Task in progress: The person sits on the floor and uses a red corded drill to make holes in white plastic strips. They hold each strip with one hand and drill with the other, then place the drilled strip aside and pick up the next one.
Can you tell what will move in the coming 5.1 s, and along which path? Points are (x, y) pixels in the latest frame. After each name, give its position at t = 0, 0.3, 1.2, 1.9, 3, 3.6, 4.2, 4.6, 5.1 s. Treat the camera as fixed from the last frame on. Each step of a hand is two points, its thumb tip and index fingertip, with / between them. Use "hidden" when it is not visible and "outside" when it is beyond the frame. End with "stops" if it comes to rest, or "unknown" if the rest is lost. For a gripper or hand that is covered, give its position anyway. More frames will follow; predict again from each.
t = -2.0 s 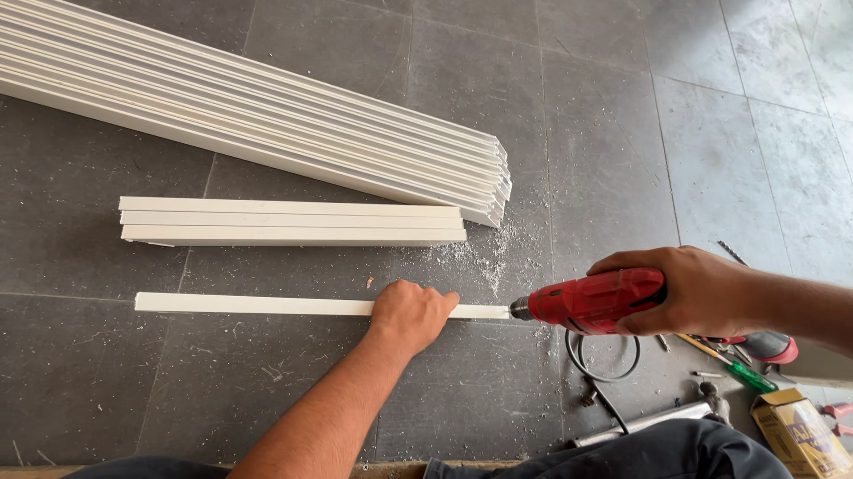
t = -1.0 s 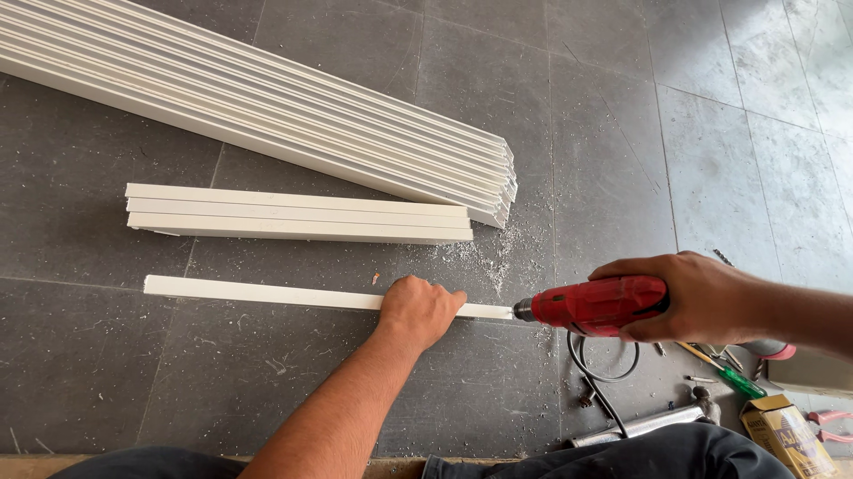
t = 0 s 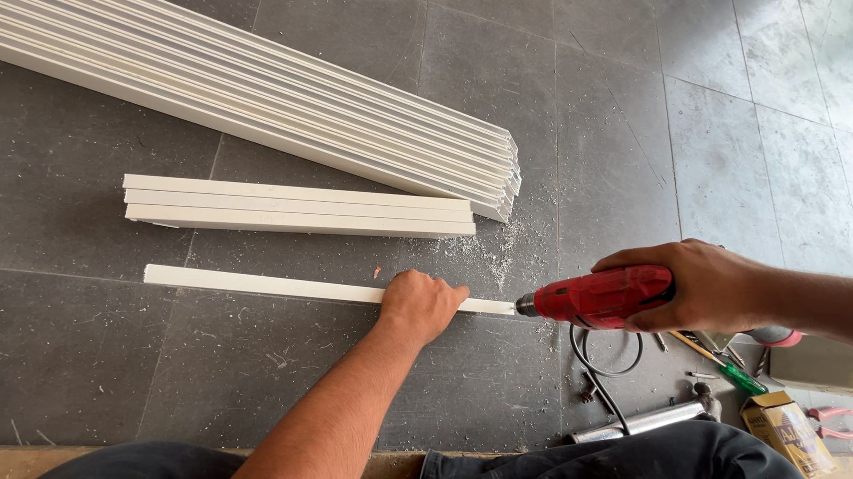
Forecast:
red corded drill: (604, 297) (602, 296) (600, 300) (603, 302) (603, 303) (588, 305) (687, 257) (616, 298) (614, 285)
short white plastic strip: (331, 291) (331, 291) (331, 290) (333, 290) (333, 284) (333, 278) (323, 288) (322, 278) (281, 140)
left hand: (434, 306)/(444, 297) (432, 308)/(445, 296) (434, 306)/(444, 296) (438, 302)/(446, 294) (440, 296)/(445, 292) (433, 292)/(446, 288) (433, 299)/(434, 288) (375, 298)/(399, 274) (342, 203)/(293, 184)
right hand: (619, 333)/(594, 275) (620, 331)/(593, 272) (620, 336)/(593, 276) (618, 337)/(595, 277) (617, 339)/(592, 275) (607, 341)/(578, 279) (704, 290)/(695, 245) (635, 298)/(613, 288) (635, 286)/(611, 276)

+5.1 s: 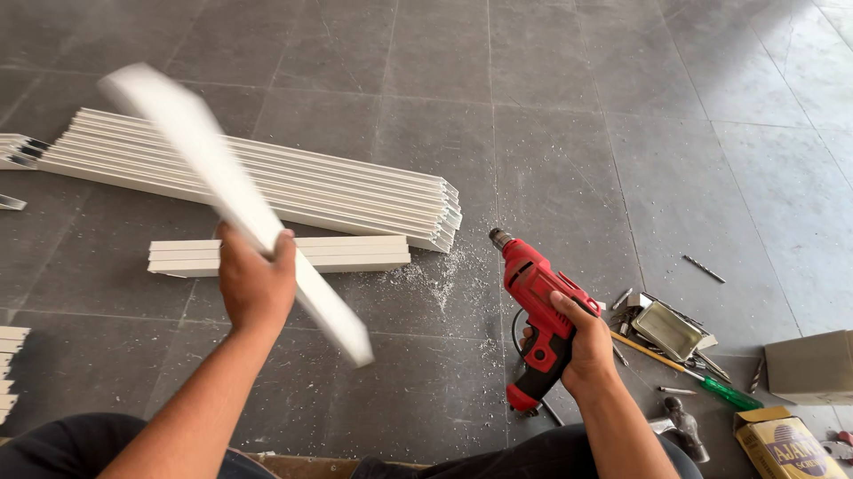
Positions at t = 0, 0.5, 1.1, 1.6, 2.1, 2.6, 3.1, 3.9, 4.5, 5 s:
short white plastic strip: (240, 206) (295, 343) (297, 346) (290, 363) (296, 400) (294, 400) (295, 399) (295, 400) (295, 395) (296, 343)
left hand: (289, 247)/(254, 237) (292, 331)/(252, 349) (387, 354)/(377, 311) (412, 371)/(444, 360) (420, 371)/(436, 352) (426, 371)/(439, 351) (426, 369)/(437, 346) (426, 367)/(439, 348) (403, 371)/(397, 343) (412, 352)/(409, 327)

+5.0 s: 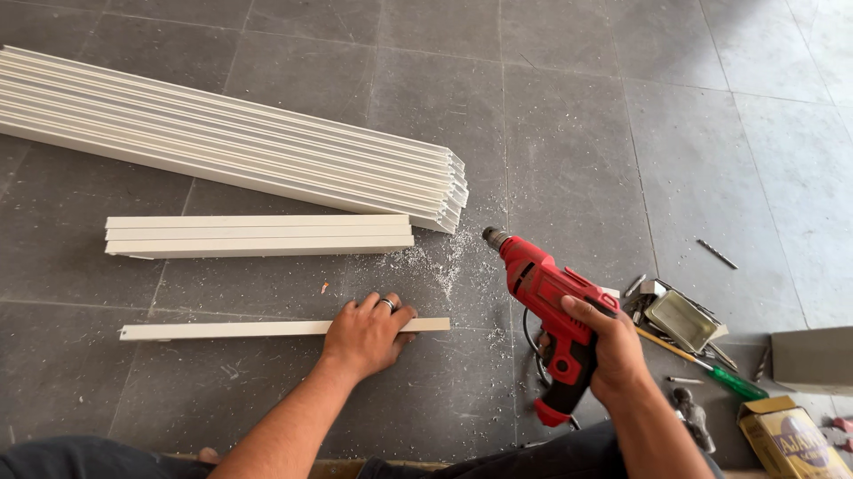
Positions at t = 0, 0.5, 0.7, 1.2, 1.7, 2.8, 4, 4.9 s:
red corded drill: (554, 298) (574, 320) (571, 328) (552, 325) (540, 314) (543, 319) (535, 315) (541, 322)
left hand: (411, 337)/(408, 310) (421, 337)/(415, 310) (422, 336)/(418, 309) (424, 337)/(418, 309) (423, 335)/(419, 306) (425, 334)/(420, 318) stops
right hand: (567, 298)/(557, 294) (581, 328)/(587, 311) (573, 344)/(572, 306) (551, 347)/(552, 300) (532, 326)/(528, 289) (555, 360)/(534, 294) (550, 354)/(530, 292) (555, 360)/(535, 296)

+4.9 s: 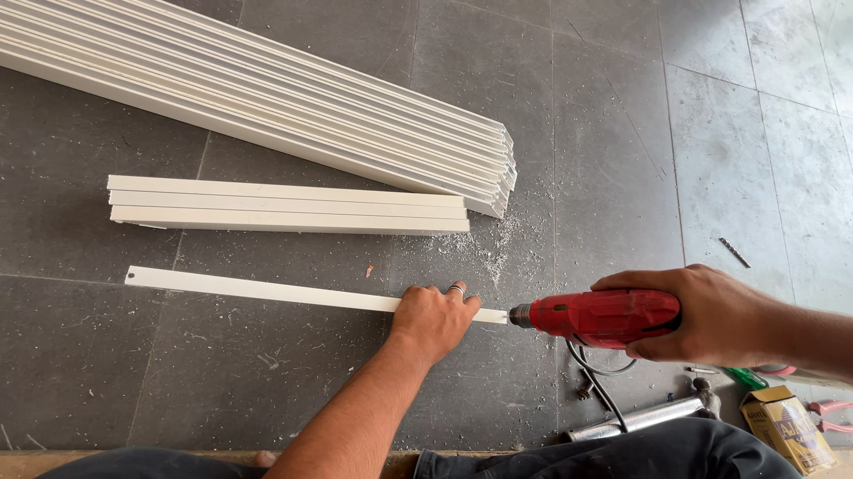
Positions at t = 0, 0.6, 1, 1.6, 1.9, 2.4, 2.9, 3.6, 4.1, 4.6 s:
red corded drill: (604, 318) (605, 323) (603, 322) (601, 323) (602, 325) (584, 322) (625, 300) (615, 307) (594, 259) hidden
short white plastic strip: (317, 297) (317, 295) (317, 295) (319, 290) (321, 289) (320, 284) (319, 293) (227, 265) outside outside
left hand: (453, 316)/(458, 304) (451, 316)/(458, 304) (452, 315)/(458, 304) (452, 310)/(458, 302) (455, 310)/(458, 303) (455, 306)/(460, 299) (455, 314)/(455, 300) (337, 293)/(346, 273) outside outside
right hand: (622, 359)/(594, 290) (625, 363)/(592, 294) (625, 362)/(589, 294) (626, 368)/(589, 298) (625, 370)/(592, 298) (605, 367)/(570, 294) (655, 341)/(618, 271) (635, 306)/(617, 288) (596, 234)/(593, 228) unknown

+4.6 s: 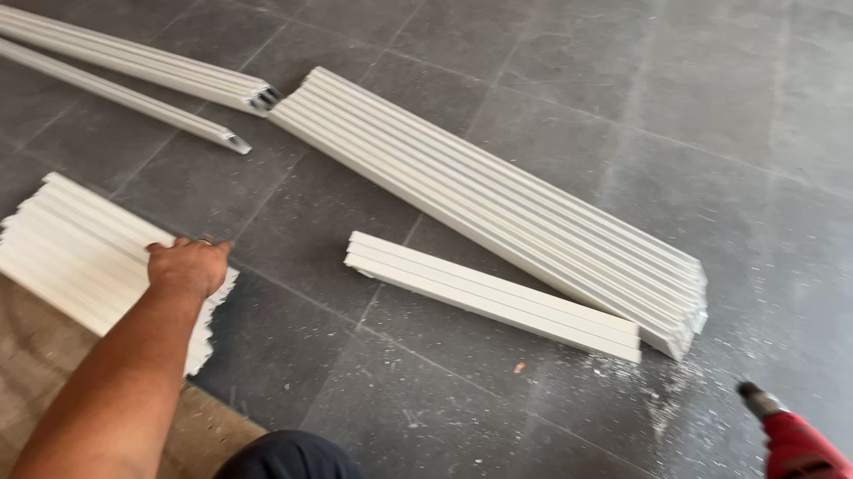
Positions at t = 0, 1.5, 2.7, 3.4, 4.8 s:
red corded drill: hidden outside outside outside (735, 442)
short white plastic strip: (489, 309) (524, 421) (482, 387) (478, 387) (517, 420)
left hand: (210, 261)/(233, 235) (533, 401)/(547, 384) (570, 422)/(574, 395) (584, 433)/(583, 401) (587, 434)/(589, 396)

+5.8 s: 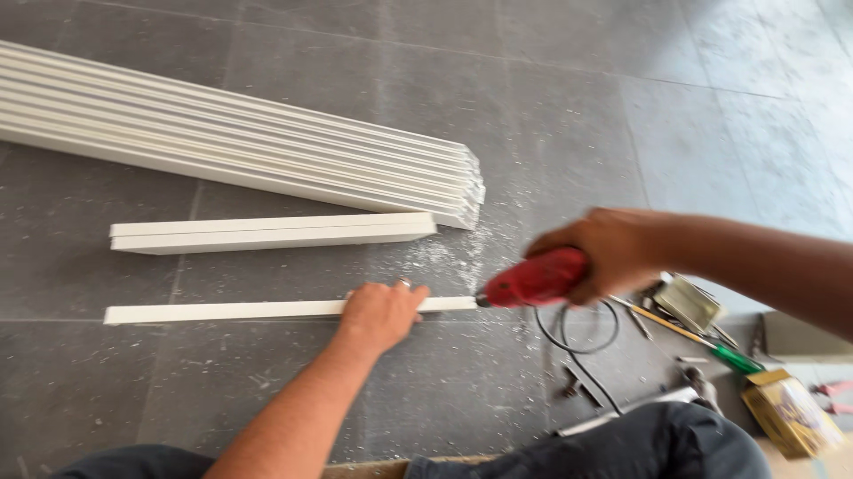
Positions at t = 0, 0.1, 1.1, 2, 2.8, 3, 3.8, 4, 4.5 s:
red corded drill: (540, 278) (551, 286) (563, 292) (571, 299) (571, 304) (571, 305) (569, 303) stops
short white plastic strip: (292, 310) (297, 303) (303, 294) (301, 292) (294, 292) (293, 292) (296, 290) (298, 290) (300, 279)
right hand: (572, 313)/(522, 264) (578, 322)/(530, 270) (592, 321)/(547, 269) (587, 334)/(559, 275) (589, 340)/(560, 280) (586, 341)/(558, 282) (586, 342)/(558, 280) (585, 342)/(558, 279) (579, 340)/(553, 278)

